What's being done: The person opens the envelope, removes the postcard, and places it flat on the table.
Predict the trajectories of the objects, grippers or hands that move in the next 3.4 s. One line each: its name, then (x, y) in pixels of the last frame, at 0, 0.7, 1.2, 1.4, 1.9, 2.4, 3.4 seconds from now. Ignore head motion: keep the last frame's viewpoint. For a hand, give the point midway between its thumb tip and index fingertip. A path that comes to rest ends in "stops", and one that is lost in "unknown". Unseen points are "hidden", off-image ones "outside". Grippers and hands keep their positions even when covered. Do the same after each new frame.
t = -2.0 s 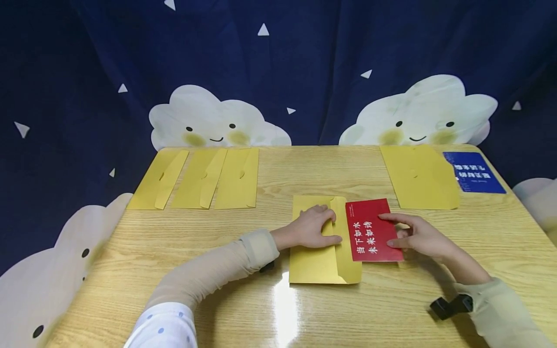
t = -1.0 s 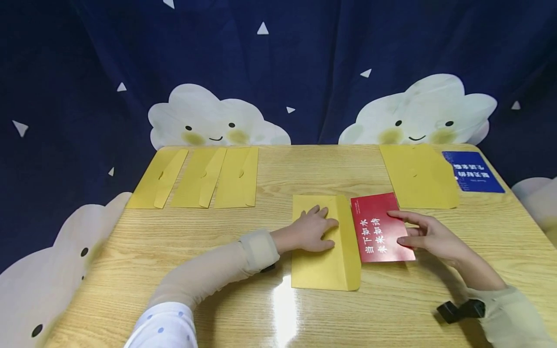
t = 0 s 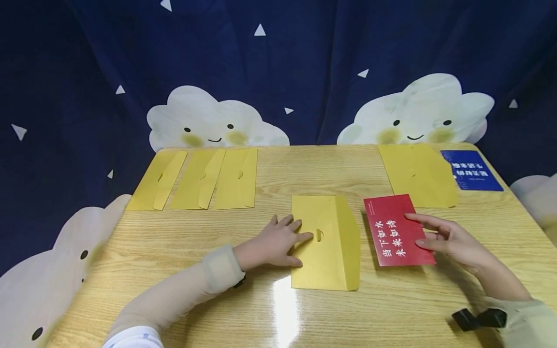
red postcard: (398, 230) (411, 234) (421, 235) (424, 235) (434, 235) (446, 236) (480, 241)
yellow envelope: (324, 242) (334, 246) (341, 250) (344, 252) (357, 255) (374, 259) (405, 266)
right hand: (412, 228) (425, 231) (436, 232) (440, 232) (452, 232) (462, 234) (492, 240)

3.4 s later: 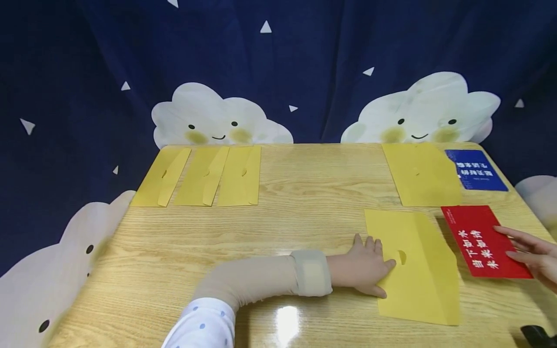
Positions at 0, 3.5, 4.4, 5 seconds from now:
red postcard: (484, 241) (521, 244) stops
yellow envelope: (409, 265) (460, 259) stops
left hand: (392, 280) (457, 264) (388, 240) (327, 213)
right hand: (497, 240) (535, 222) (452, 227) (407, 225)

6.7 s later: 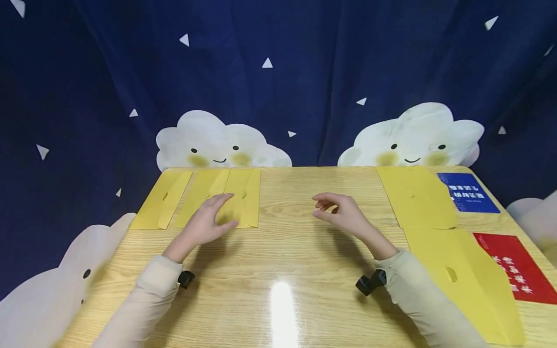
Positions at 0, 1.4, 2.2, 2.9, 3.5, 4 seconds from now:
right hand: (316, 206) (260, 205) unknown

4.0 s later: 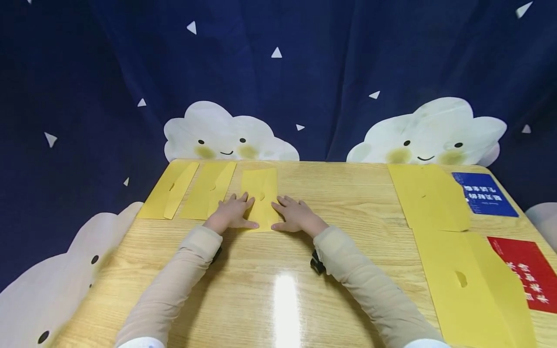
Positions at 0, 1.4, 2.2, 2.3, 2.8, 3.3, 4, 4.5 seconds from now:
yellow envelope: hidden (267, 209) (271, 212) (271, 213) (275, 215) (279, 218) (285, 222) (291, 225)

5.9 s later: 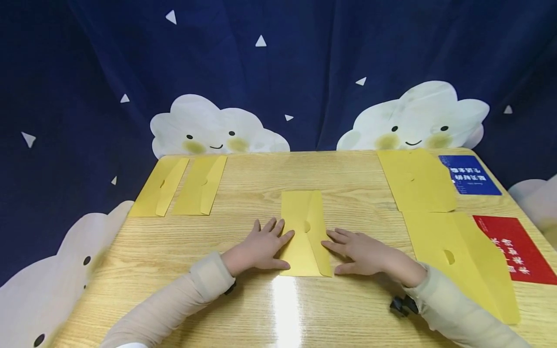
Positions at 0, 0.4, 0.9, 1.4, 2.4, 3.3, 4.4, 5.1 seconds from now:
right hand: (330, 254) (326, 228) (323, 229) unknown

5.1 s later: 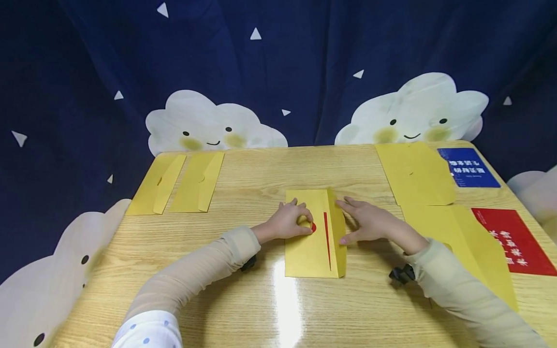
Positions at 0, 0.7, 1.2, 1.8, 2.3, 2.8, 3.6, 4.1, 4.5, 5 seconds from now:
left hand: (314, 228) (318, 220) (319, 211) (324, 214) (329, 220) (329, 216) stops

